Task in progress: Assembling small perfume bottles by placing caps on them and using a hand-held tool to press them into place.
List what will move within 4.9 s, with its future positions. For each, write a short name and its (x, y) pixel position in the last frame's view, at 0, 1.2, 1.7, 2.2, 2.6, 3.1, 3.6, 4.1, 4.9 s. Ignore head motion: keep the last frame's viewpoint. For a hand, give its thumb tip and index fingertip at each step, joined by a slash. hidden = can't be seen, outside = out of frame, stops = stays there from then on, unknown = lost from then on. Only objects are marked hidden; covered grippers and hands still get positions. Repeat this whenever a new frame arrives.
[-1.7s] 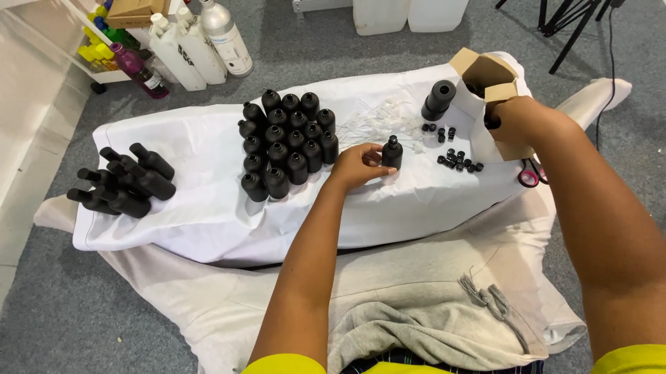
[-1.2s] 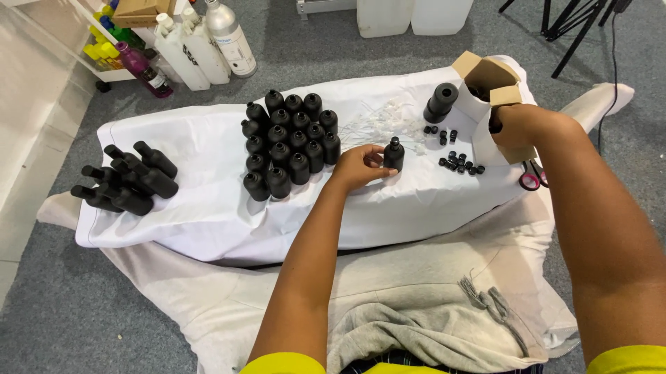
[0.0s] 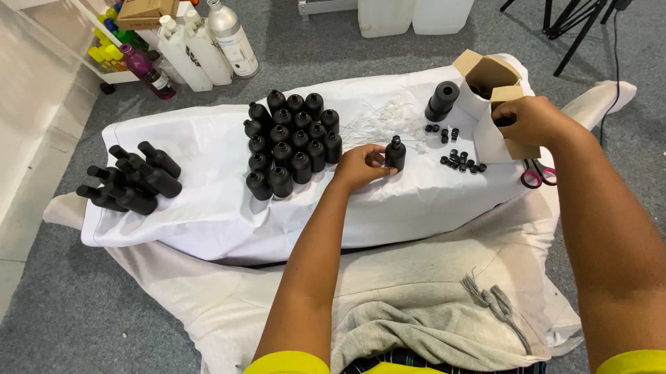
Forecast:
black cylindrical bottle cap: (506, 121) (456, 98) (412, 121) (409, 128) (403, 128) (395, 131) (388, 137) (387, 140) (389, 144)
left hand: (392, 175)/(388, 157) (393, 170)/(389, 142) (394, 168)/(388, 141) (389, 164)/(385, 138) (390, 164)/(385, 138) (389, 164)/(384, 137) (389, 168)/(384, 145) (388, 169)/(385, 147) (389, 169)/(386, 151)
right hand: (502, 135)/(495, 123) (463, 99)/(452, 91) (408, 130)/(400, 117) (413, 136)/(404, 121) (409, 137)/(400, 122) (397, 135)/(388, 122) (392, 132)/(383, 128) (388, 135)/(382, 130) (389, 141)/(386, 133)

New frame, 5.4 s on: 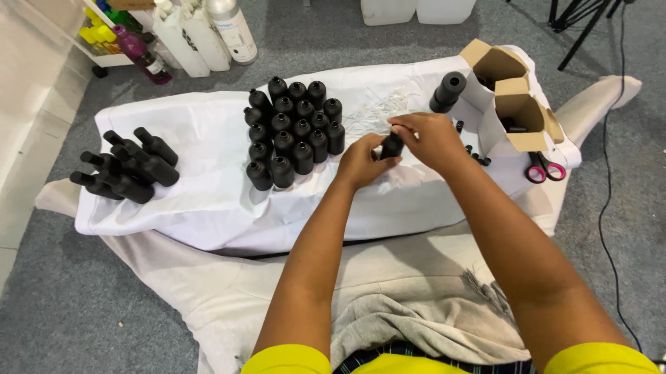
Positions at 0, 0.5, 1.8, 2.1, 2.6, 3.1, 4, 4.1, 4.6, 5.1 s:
small black perfume bottle: (391, 146) (375, 128) (387, 141) (385, 139) (386, 137) (376, 135) (380, 134) (381, 133) (387, 142) (381, 138)
black cylindrical bottle cap: (396, 133) (402, 120) (407, 137) (405, 136) (404, 131) (395, 122) (397, 123) (397, 123) (398, 123) (392, 116)
left hand: (393, 163)/(392, 143) (369, 121)/(374, 118) (377, 127)/(384, 144) (373, 127)/(383, 143) (372, 128)/(382, 143) (363, 125)/(376, 141) (368, 120)/(376, 135) (369, 119)/(377, 134) (411, 151)/(400, 144) (401, 148)/(392, 145)
right hand: (396, 129)/(391, 121) (407, 137)/(414, 130) (400, 128)/(410, 150) (406, 139)/(412, 129) (402, 129)/(412, 144) (379, 121)/(399, 125) (395, 111)/(405, 134) (398, 112)/(404, 137) (382, 121)/(400, 129) (385, 110)/(399, 126)

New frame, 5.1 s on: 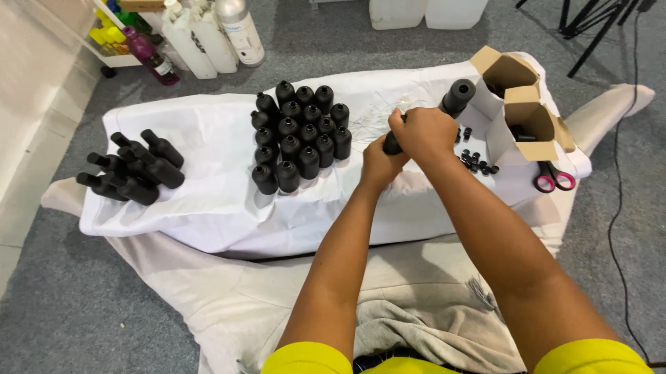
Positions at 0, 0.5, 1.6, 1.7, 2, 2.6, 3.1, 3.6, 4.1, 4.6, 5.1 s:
small black perfume bottle: (392, 143) (399, 145) (398, 151) (403, 152) (404, 151) (397, 152) (394, 147) (393, 147) (398, 149) (397, 148) (405, 155)
black cylindrical bottle cap: (404, 121) (408, 122) (408, 131) (416, 134) (416, 132) (406, 130) (406, 124) (405, 124) (411, 126) (409, 126) (417, 136)
left hand: (412, 153)/(403, 151) (419, 154)/(409, 150) (414, 165)/(410, 157) (418, 167)/(413, 165) (420, 164)/(413, 160) (414, 167)/(407, 172) (413, 163)/(408, 167) (408, 160)/(403, 159) (412, 164)/(407, 166) (414, 161)/(408, 161) (418, 171)/(411, 162)
right hand: (397, 114)/(411, 132) (407, 117)/(410, 123) (392, 132)/(413, 134) (400, 136)/(420, 139) (408, 129)/(416, 140) (386, 132)/(397, 144) (395, 124)/(398, 138) (398, 122)/(403, 131) (399, 130)/(410, 137) (399, 127)/(415, 142) (402, 135)/(424, 145)

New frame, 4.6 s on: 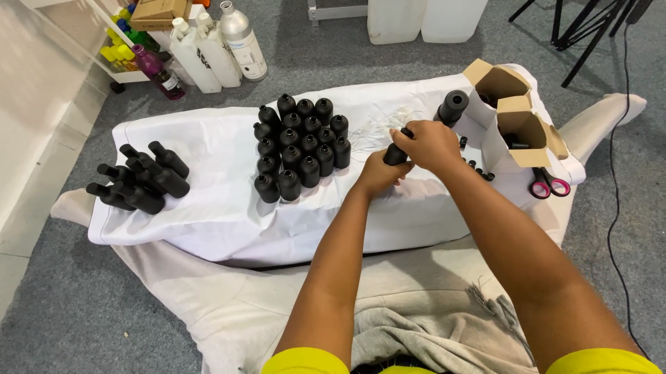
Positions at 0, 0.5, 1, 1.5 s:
right hand: (396, 135)/(412, 149) (398, 142)/(420, 151) (402, 131)/(412, 148) (411, 132)/(415, 142)

